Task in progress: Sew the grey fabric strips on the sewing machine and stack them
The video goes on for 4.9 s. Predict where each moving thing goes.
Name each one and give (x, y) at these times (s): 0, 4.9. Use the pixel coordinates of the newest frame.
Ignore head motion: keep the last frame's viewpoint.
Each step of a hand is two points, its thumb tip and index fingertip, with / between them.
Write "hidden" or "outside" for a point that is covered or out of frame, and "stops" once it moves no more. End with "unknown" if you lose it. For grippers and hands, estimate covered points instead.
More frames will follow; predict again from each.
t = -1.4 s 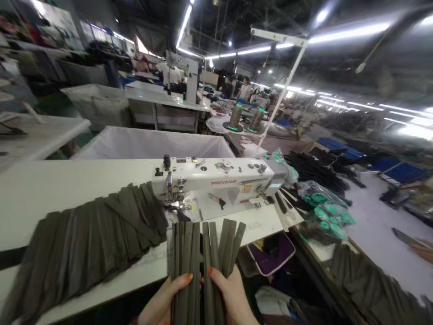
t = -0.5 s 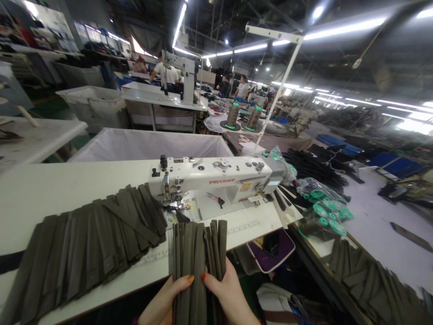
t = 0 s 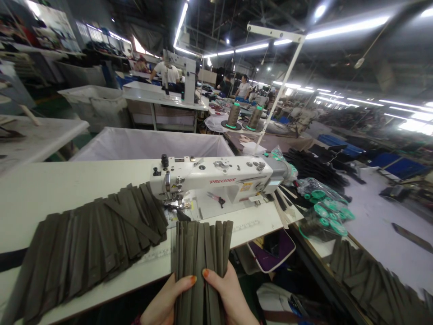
bundle of grey fabric strips: (202, 269) (196, 228)
left hand: (196, 275)/(201, 260) (178, 172)/(184, 181)

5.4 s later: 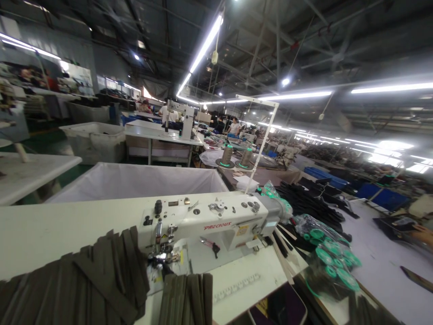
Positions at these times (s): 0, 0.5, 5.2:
bundle of grey fabric strips: (187, 301) outside hidden
bundle of grey fabric strips: (37, 296) (37, 296) outside
left hand: (173, 236)/(177, 236) outside outside

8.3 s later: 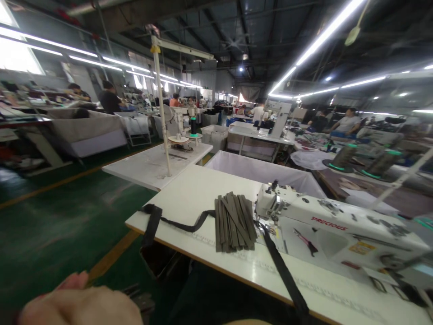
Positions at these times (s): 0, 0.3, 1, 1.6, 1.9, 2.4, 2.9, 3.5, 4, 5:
bundle of grey fabric strips: hidden (198, 258) (264, 278) (262, 281) (263, 282) (266, 285) (263, 282) (264, 289) (267, 290) (260, 290)

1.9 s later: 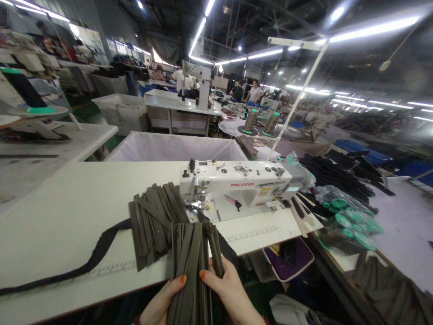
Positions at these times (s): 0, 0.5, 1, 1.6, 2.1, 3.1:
bundle of grey fabric strips: (194, 271) (197, 272) (193, 272) (195, 278) (198, 276) (192, 280)
left hand: (188, 276)/(202, 269) (187, 276)/(200, 279) (187, 275)/(200, 281) (185, 274)/(200, 274) (198, 270)/(205, 266) (191, 273)/(199, 266)
right hand: (202, 273)/(204, 267) (211, 274)/(206, 269) (196, 284)/(200, 268) (210, 268)/(209, 270) (200, 275)/(200, 257) (225, 265)/(213, 271)

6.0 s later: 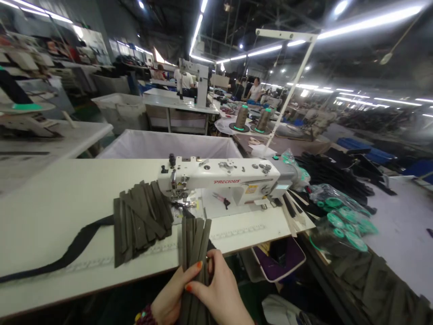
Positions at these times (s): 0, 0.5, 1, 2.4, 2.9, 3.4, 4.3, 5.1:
bundle of grey fabric strips: (195, 266) (188, 272) (189, 271) (191, 273) (194, 271) (188, 273) (193, 273) (196, 273)
left hand: (202, 263)/(206, 256) (192, 269)/(197, 260) (195, 268)/(199, 271) (192, 274)/(198, 269) (196, 277)/(205, 263) (193, 275)/(197, 270) (196, 274)/(202, 266) (200, 277)/(206, 258)
right hand: (189, 290)/(202, 262) (193, 278)/(193, 259) (204, 273)/(201, 265) (203, 266)/(202, 271) (193, 268)/(198, 265) (210, 260)/(205, 269) (206, 265)/(204, 265) (201, 270)/(206, 256)

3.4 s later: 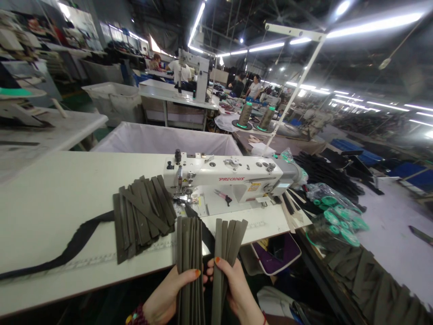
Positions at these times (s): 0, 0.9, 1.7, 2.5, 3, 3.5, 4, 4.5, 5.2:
bundle of grey fabric strips: (195, 268) (201, 268) (203, 268) hidden hidden (214, 257) (192, 263) (190, 260) (198, 263)
small bunch of grey fabric strips: (226, 262) (222, 263) (219, 265) (369, 288) (354, 271) hidden hidden hidden hidden
left hand: (201, 270)/(203, 265) (204, 269)/(208, 261) (209, 272)/(211, 253) unknown
right hand: (216, 256)/(211, 264) (213, 260)/(210, 260) (208, 265)/(212, 252) (364, 266)/(363, 266) (359, 262)/(371, 267) (272, 252)/(267, 250) (203, 254)/(201, 255) (194, 258)/(199, 253) (220, 247)/(214, 251)

